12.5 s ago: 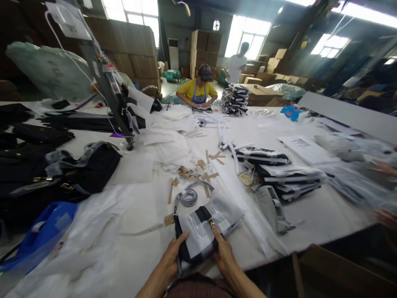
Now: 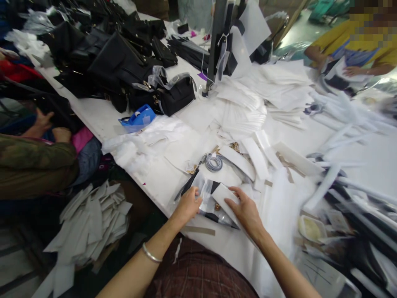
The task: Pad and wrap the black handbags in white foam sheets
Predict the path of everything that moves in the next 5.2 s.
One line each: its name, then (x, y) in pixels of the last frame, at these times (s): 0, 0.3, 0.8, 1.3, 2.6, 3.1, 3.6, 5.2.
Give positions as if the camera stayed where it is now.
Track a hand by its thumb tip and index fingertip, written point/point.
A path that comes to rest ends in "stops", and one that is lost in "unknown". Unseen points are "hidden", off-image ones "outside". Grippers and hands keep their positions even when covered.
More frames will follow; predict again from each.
white foam strip: (226, 199) (224, 198) (223, 204) (221, 204) (208, 199) (208, 203) (213, 207) (210, 202)
left hand: (200, 198)/(199, 189) (207, 196)/(204, 201) (204, 197)/(207, 199) (202, 195)/(199, 191) (211, 196)/(209, 196) (211, 199)/(209, 197) (210, 203)/(211, 198) (219, 207)/(224, 200)
right hand: (228, 199)/(229, 190) (227, 197)/(226, 188) (215, 198)/(212, 194) (213, 195)/(211, 191) (233, 205)/(235, 203) (225, 206)/(229, 206) (220, 211)/(223, 212) (227, 212)/(232, 203)

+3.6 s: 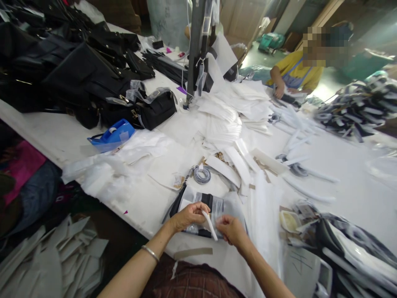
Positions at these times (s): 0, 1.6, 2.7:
black handbag wrapped in foam: (206, 210) (208, 216) (211, 221)
white foam strip: (210, 224) (203, 217) (211, 226)
left hand: (206, 220)/(206, 214) (213, 221)/(217, 213) (200, 238)/(207, 213)
right hand: (216, 225)/(218, 226) (222, 224)/(225, 213) (231, 223)/(227, 220)

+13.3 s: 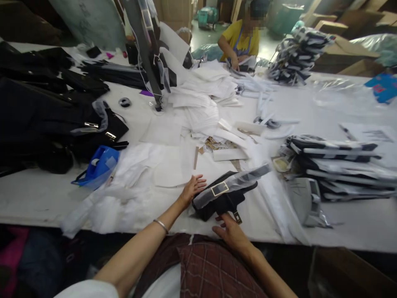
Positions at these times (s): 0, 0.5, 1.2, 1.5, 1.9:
black handbag with plastic-covered handle: (223, 195) (220, 186) stops
right hand: (216, 227)/(213, 214) (215, 214)/(215, 197) (234, 201)/(234, 187) (232, 199)/(231, 188) (216, 184)/(223, 189)

